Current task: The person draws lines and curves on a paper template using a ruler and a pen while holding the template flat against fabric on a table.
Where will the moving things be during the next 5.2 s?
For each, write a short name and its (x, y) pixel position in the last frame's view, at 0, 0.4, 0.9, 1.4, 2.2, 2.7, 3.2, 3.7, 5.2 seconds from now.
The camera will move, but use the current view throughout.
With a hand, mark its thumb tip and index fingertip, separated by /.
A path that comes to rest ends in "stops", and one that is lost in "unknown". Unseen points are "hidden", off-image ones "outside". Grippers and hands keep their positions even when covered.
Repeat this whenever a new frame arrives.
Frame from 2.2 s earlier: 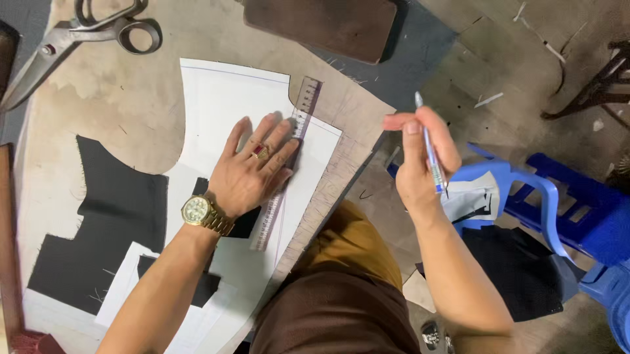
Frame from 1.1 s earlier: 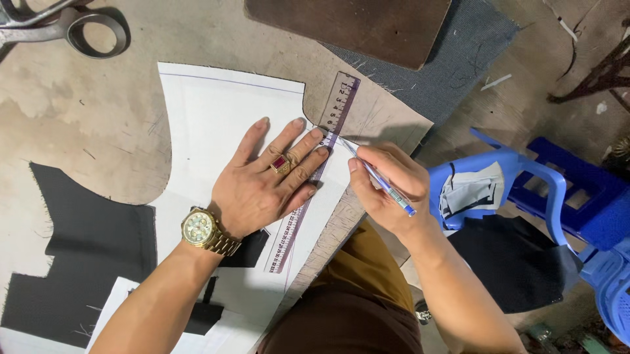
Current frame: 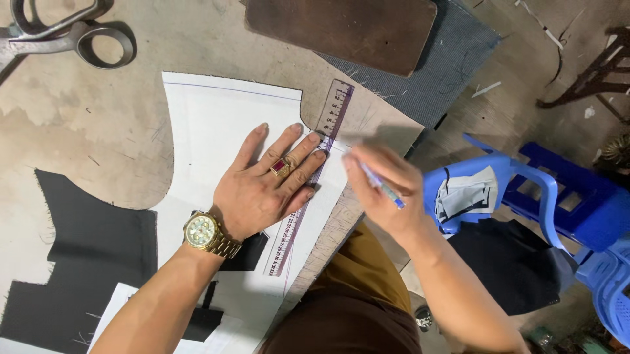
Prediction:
blue ballpoint pen: (375, 179) (412, 188) (403, 190) (399, 187) (398, 182) (401, 187) (398, 186) (393, 190) (369, 213)
short straight clear ruler: (309, 178) (320, 196) (337, 183) (338, 181) (336, 183) (338, 181) (336, 181) (336, 180) (317, 176)
left hand: (317, 186)/(327, 152) (331, 213)/(334, 172) (346, 200)/(353, 161) (345, 198)/(353, 159) (345, 198)/(352, 160) (344, 198)/(352, 159) (343, 198)/(351, 159) (344, 197)/(351, 159) (299, 218)/(284, 216)
right hand: (347, 162)/(346, 151) (386, 173)/(387, 169) (380, 178)/(383, 169) (377, 175)/(380, 166) (375, 169)/(379, 153) (377, 175)/(378, 168) (374, 175)/(376, 164) (370, 177)/(371, 167) (355, 212)/(360, 199)

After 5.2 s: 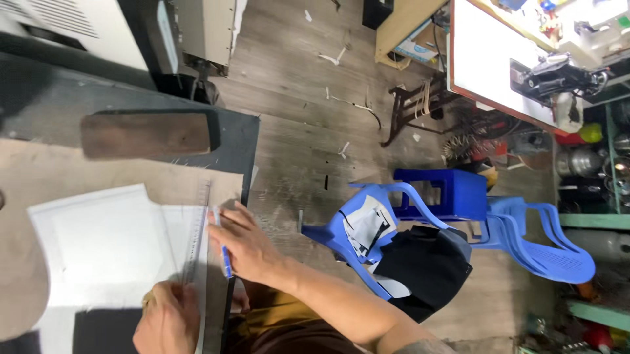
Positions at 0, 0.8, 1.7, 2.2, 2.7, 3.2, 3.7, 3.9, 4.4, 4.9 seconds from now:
blue ballpoint pen: (222, 243) (249, 276) (150, 128) (183, 244) (194, 317) (223, 313) (189, 336) (185, 336) outside (268, 293)
short straight clear ruler: (195, 246) outside outside outside outside outside stops
long clear curved ruler: hidden hidden hidden hidden hidden hidden hidden hidden outside (179, 341)
left hand: (190, 286)/(178, 292) outside outside outside outside outside outside outside outside outside
right hand: (215, 249)/(206, 233) (234, 278)/(223, 261) (142, 143)/(130, 127) (175, 255)/(160, 247) (180, 332)/(169, 314) (207, 322)/(204, 305) (167, 349)/(161, 327) (163, 349)/(155, 328) outside/(156, 353) (253, 297)/(250, 280)

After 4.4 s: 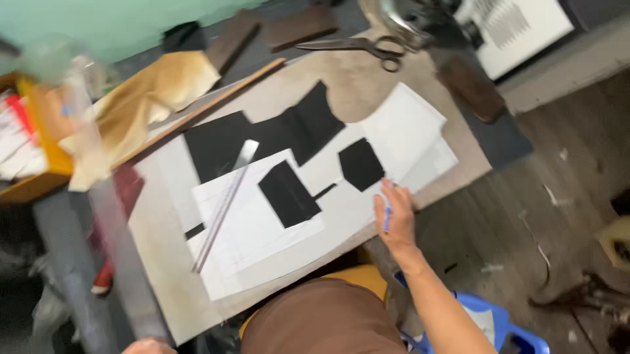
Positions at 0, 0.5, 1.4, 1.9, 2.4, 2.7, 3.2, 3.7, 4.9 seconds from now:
blue ballpoint pen: (388, 208) (448, 239) (465, 179) (468, 176) (469, 175) (468, 176) (469, 172) (464, 174) (461, 177)
long clear curved ruler: (116, 211) (373, 205) (407, 189) (411, 190) (410, 190) (406, 192) stops
left hand: (147, 284)/(151, 289) (337, 225)/(334, 221) (374, 218)/(390, 204) (375, 218)/(391, 206) (375, 219)/(390, 205) (375, 220)/(391, 201) (373, 220)/(389, 205) (372, 221)/(388, 205) (380, 208)/(398, 200)
right hand: (380, 198)/(383, 190) (439, 230)/(445, 221) (445, 166)/(469, 158) (450, 164)/(468, 157) (450, 163)/(466, 161) (448, 163)/(463, 162) (450, 161)/(465, 160) stops

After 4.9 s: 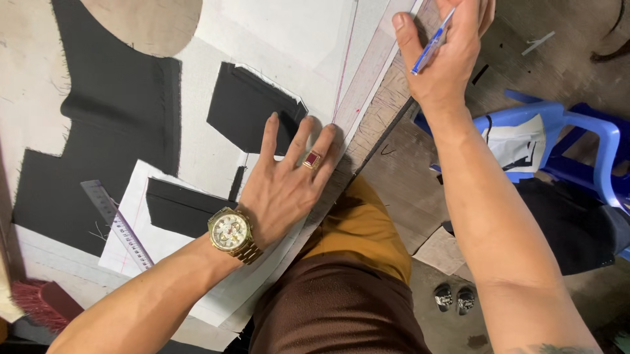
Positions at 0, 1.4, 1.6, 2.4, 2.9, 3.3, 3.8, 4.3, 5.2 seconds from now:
blue ballpoint pen: (436, 36) (452, 19) (452, 19) (445, 26) (452, 20) (438, 171) (360, 207) (378, 179) (342, 228)
long clear curved ruler: (338, 138) (344, 127) (346, 125) (343, 128) stops
left hand: (315, 175)/(338, 143) (323, 159)/(351, 120) (322, 161)/(352, 119) (320, 160)/(351, 118) (321, 172)/(355, 120) (321, 172)/(353, 124) (319, 171)/(354, 123) (322, 168)/(354, 122) (316, 171)/(355, 123)
right hand: (397, 19)/outside (400, 17)/outside (399, 18)/outside (400, 19)/outside (406, 19)/outside (412, 166)/(395, 171) (338, 202)/(338, 195) (352, 171)/(355, 167) (324, 222)/(327, 222)

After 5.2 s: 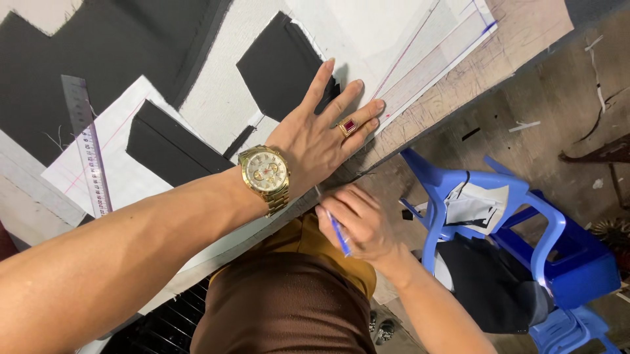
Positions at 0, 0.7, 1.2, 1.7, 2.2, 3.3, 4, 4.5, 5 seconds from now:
blue ballpoint pen: (333, 221) (468, 123) (460, 71) (480, 88) (396, 171) (512, 48) (516, 92) (433, 145) (396, 169)
long clear curved ruler: (364, 125) (366, 129) (369, 130) (378, 128) (368, 115) (377, 115) (368, 124) stops
left hand: (324, 158)/(381, 125) (334, 164)/(382, 127) (344, 142)/(356, 131) (378, 117)/(426, 77) (367, 115)/(421, 76) (367, 116)/(420, 77) (412, 98)/(463, 47) (407, 96)/(457, 49) (420, 93)/(457, 49)
right hand: (318, 210)/(319, 211) (450, 110)/(453, 93) (446, 67)/(442, 54) (465, 75)/(466, 46) (374, 162)/(371, 160) (497, 38)/(488, 26) (493, 81)/(488, 69) (423, 132)/(427, 142) (382, 165)/(389, 166)

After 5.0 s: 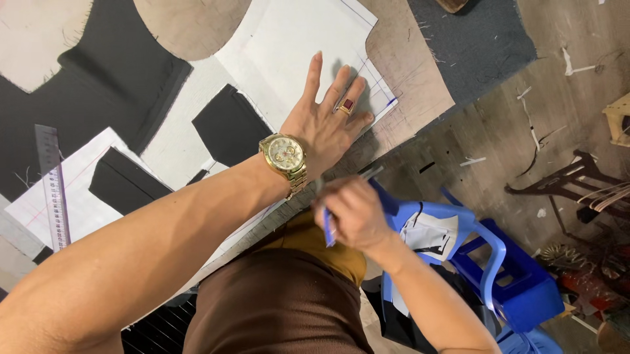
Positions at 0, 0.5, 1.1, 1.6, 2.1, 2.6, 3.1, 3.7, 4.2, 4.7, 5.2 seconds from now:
blue ballpoint pen: (324, 211) (427, 134) (383, 156) (371, 176) (411, 141) (476, 139) (484, 116) (464, 76) (459, 41) (458, 51) (457, 55)
long clear curved ruler: (307, 172) (308, 170) (309, 169) (308, 168) (306, 166) (303, 174) (329, 132) (324, 141) (346, 134) (349, 132) (352, 128)
left hand: (345, 150)/(373, 118) (336, 159)/(378, 128) (349, 149)/(366, 127) (333, 154)/(373, 126) (338, 156)/(376, 125) (292, 199)/(291, 162) (148, 294)/(186, 266) (298, 188)/(317, 160) (312, 182)/(335, 158) (307, 186)/(330, 157) (306, 185)/(331, 155)
right hand: (312, 208)/(319, 209) (410, 123)/(410, 120) (371, 148)/(375, 143) (355, 167)/(351, 166) (391, 127)/(381, 134) (466, 129)/(474, 116) (476, 108)/(480, 91) (450, 70)/(460, 50) (431, 45)/(453, 21) (421, 54)/(448, 38) (425, 54)/(446, 41)

